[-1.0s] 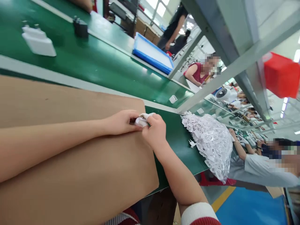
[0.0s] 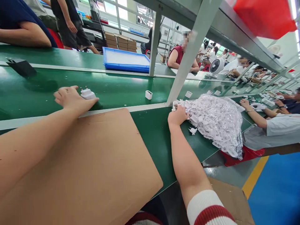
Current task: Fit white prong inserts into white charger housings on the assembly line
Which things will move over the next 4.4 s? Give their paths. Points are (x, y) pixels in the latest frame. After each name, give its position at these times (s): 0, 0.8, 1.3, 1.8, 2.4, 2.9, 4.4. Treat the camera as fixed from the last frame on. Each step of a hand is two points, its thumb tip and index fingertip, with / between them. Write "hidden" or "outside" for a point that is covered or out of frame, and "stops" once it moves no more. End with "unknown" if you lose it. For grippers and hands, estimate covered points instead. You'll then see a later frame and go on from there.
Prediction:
white charger housing: (89, 96) (62, 101) (62, 101) (62, 101) (62, 101) (62, 101) hidden
white prong insert: (86, 91) (55, 94) (55, 94) (55, 94) hidden hidden hidden
white charger housing: (149, 95) (139, 96) (126, 132) (115, 136) (109, 138) (117, 135) outside
white prong insert: hidden (144, 120) (132, 122) (101, 138) (96, 139) (113, 133) hidden
left hand: (122, 104)/(112, 99) (141, 101)/(141, 93) (133, 133)/(132, 126) (129, 136)/(127, 134) (130, 135)/(127, 134) (132, 134)/(128, 135) (110, 93)/(102, 85)
right hand: (175, 113)/(172, 108) (145, 123)/(142, 119) (135, 118)/(137, 115) (131, 129)/(123, 127) (135, 129)/(124, 129) (134, 131)/(125, 126) unknown

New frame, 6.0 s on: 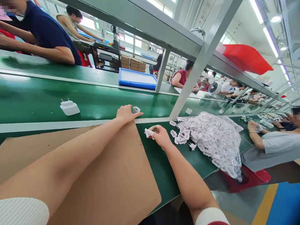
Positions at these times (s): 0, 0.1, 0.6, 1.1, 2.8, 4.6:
white charger housing: (136, 110) (135, 110) (123, 135) (108, 150) (96, 105) outside
white prong insert: (148, 133) (149, 132) (141, 134) (105, 147) (96, 102) outside
white prong insert: hidden hidden hidden hidden (153, 114) (103, 136)
left hand: (141, 113)/(132, 108) (141, 112)/(133, 109) (133, 134)/(137, 125) (132, 150)/(132, 148) (105, 109)/(101, 107) unknown
right hand: (145, 133)/(150, 130) (147, 131)/(151, 126) (145, 132)/(147, 126) (132, 141)/(133, 132) (156, 119)/(157, 113) (120, 136)/(113, 132)

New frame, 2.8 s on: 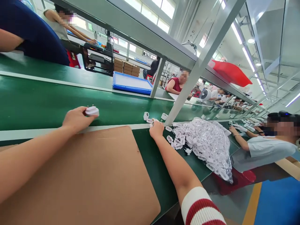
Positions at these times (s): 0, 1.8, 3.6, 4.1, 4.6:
white charger housing: (92, 112) outside stops
white prong insert: (92, 109) outside stops
white charger housing: (146, 116) hidden (91, 113) (64, 117) (64, 117)
white prong insert: (150, 121) (102, 146) (90, 108) (62, 110) (62, 110)
white charger housing: (164, 116) (164, 116) (164, 116) (121, 115) (120, 145)
white prong insert: hidden hidden hidden (143, 126) (131, 133)
right hand: (152, 125)/(152, 119) (116, 144)/(109, 141) (160, 126)/(160, 124) (140, 125)/(143, 122) (129, 135)/(129, 127)

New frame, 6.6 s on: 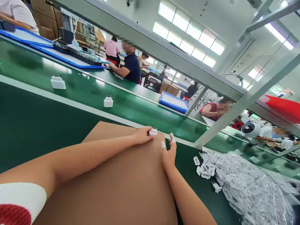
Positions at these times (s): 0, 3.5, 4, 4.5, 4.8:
white charger housing: hidden (176, 125) (176, 125) (163, 128) (166, 127)
right hand: (164, 142)/(170, 135) (163, 143)/(158, 143) (200, 147)/(206, 144) (203, 159)/(200, 153) (205, 163)/(197, 157)

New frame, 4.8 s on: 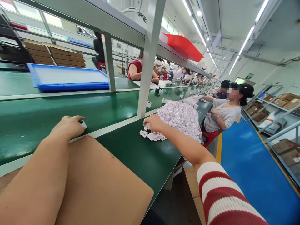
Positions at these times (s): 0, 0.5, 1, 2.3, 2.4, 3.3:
white charger housing: (82, 125) (94, 123) (64, 172) (68, 175) (66, 175) outside
white prong insert: (147, 127) (123, 129) (98, 162) (78, 166) (76, 167) outside
left hand: (88, 127)/(85, 120) (104, 126)/(97, 123) (80, 173)/(76, 168) (81, 175)/(71, 182) (81, 174)/(72, 180) outside
right hand: (153, 126)/(145, 127) (124, 132)/(118, 126) (100, 162)/(94, 159) (92, 163)/(70, 168) (90, 163)/(70, 166) (73, 172)/(81, 156)

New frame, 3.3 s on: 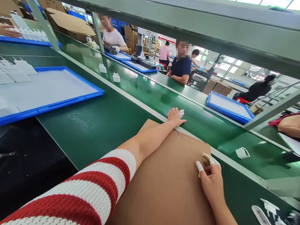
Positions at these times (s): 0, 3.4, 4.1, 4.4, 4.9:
white charger housing: (242, 153) (242, 153) (196, 123) (206, 131) (194, 158)
white prong insert: hidden hidden hidden (264, 203) (208, 167)
right hand: (198, 162)/(202, 156) (297, 197)/(297, 193) unknown

